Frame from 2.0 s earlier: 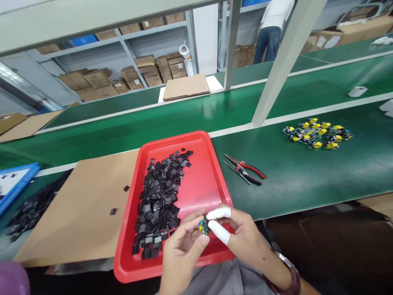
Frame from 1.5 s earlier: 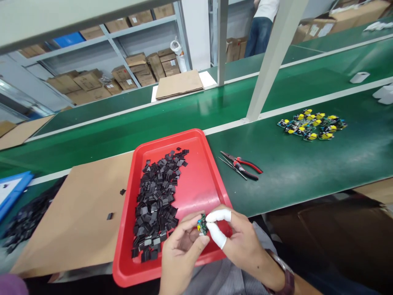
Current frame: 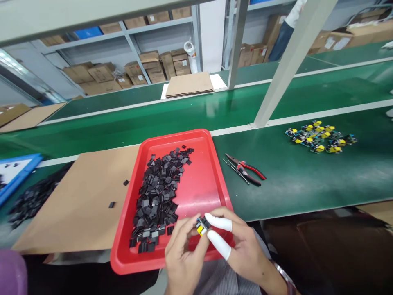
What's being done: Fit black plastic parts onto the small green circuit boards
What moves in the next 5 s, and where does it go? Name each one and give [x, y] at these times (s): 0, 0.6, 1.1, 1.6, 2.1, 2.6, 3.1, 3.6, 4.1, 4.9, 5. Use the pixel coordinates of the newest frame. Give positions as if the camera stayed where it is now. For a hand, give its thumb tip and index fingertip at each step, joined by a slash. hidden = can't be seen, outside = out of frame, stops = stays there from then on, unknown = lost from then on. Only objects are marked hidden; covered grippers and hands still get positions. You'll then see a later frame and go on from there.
small green circuit board: [202, 225] [209, 213] [297, 138] hidden hidden hidden hidden hidden hidden hidden hidden
small black plastic part: [126, 183] [126, 183] [126, 183] [126, 183] [126, 183] [125, 192] [122, 180] [109, 202] [161, 220] [172, 221] [175, 222]
left hand: [205, 233]/[201, 218] [208, 229]/[192, 203] unknown
right hand: [212, 235]/[203, 219] [215, 217]/[208, 207] [289, 130]/[291, 130] [229, 163]/[225, 156] [187, 168]/[189, 171] [184, 172]/[182, 169] [224, 168]/[223, 162] [229, 178]/[226, 168] [164, 226]/[158, 219] [178, 224]/[171, 222] [181, 224]/[169, 227]

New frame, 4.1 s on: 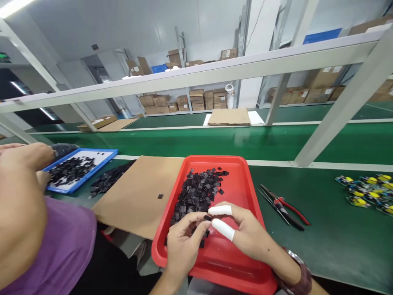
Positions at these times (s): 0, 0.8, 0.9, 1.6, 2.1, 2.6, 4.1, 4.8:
small black plastic part: [208, 218] [217, 222] [219, 224] [171, 207] [160, 211] [160, 211] [160, 211] [219, 231]
left hand: [207, 220]/[207, 217] [218, 226]/[215, 218] [219, 231]/[218, 224] [166, 212]/[169, 212] [163, 194]/[162, 194] [163, 192]/[162, 194] [161, 206]/[159, 210] [219, 231]/[217, 238]
right hand: [213, 221]/[208, 215] [224, 224]/[218, 221] [226, 227]/[218, 224] [241, 229]/[234, 222] [257, 227]/[251, 220] [252, 229]/[247, 222] [239, 219]/[233, 215] [226, 230]/[219, 231]

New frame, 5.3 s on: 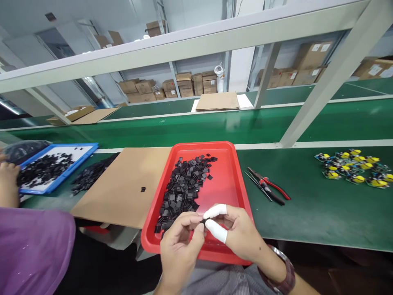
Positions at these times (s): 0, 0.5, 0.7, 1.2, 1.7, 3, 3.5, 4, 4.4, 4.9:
small black plastic part: [204, 221] [207, 218] [206, 220] [206, 224] [207, 225] [208, 220] [206, 216] [211, 217] [209, 220] [210, 222]
left hand: [200, 225]/[201, 224] [203, 227]/[207, 224] [205, 227]/[206, 225] [202, 233]/[204, 232] [202, 228]/[203, 230] [203, 227]/[207, 226] [203, 218]/[205, 217] [209, 220]/[212, 220] [206, 225]/[211, 222] [205, 227]/[210, 227]
right hand: [207, 225]/[202, 221] [212, 222]/[205, 218] [211, 221]/[207, 218] [214, 226]/[210, 221] [214, 228]/[210, 227] [213, 225]/[207, 218] [214, 222]/[208, 216] [218, 219]/[216, 208] [218, 229]/[213, 221] [217, 228]/[213, 225]

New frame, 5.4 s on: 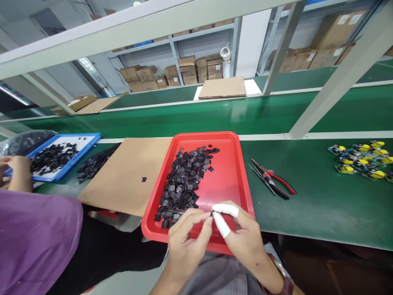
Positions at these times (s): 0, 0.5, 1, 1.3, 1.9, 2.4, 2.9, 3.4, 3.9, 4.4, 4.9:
small black plastic part: [211, 214] [208, 222] [206, 222] [209, 223] [210, 225] [210, 222] [210, 231] [211, 229] [211, 234] [212, 233] [215, 217]
left hand: [208, 221]/[213, 218] [209, 227]/[210, 226] [204, 225]/[208, 227] [208, 229]/[213, 231] [209, 231]/[214, 240] [209, 228]/[210, 223] [209, 237]/[210, 233] [211, 236]/[212, 227] [210, 237]/[213, 231] [213, 238]/[216, 234] [212, 226]/[216, 217]
right hand: [218, 214]/[213, 212] [214, 225]/[208, 222] [214, 225]/[209, 225] [213, 225]/[209, 225] [210, 230]/[211, 226] [215, 227]/[209, 222] [211, 240]/[206, 230] [217, 235]/[207, 226] [213, 236]/[208, 236] [216, 238]/[207, 232] [219, 222]/[216, 220]

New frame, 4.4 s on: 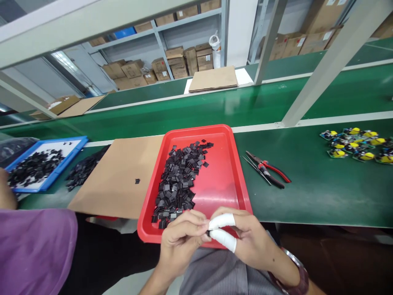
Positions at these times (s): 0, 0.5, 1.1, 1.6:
small black plastic part: [208, 233] [211, 216] [210, 214] hidden
left hand: [209, 237]/[212, 234] [208, 225]/[212, 216] [204, 221]/[208, 213] [182, 208]/[185, 203]
right hand: [212, 238]/[203, 233] [215, 220]/[212, 219] [215, 219]/[210, 211] [226, 218]/[220, 206]

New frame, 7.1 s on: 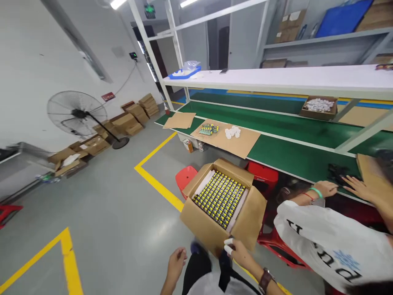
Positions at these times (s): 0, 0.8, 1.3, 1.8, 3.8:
left hand: [187, 248]/[187, 248] [201, 185]/[200, 179] [202, 185]/[203, 180] [210, 189]/[210, 185] [210, 188]/[209, 184]
right hand: [223, 243]/[224, 243] [231, 202]/[235, 201] [234, 199]/[237, 200] unknown

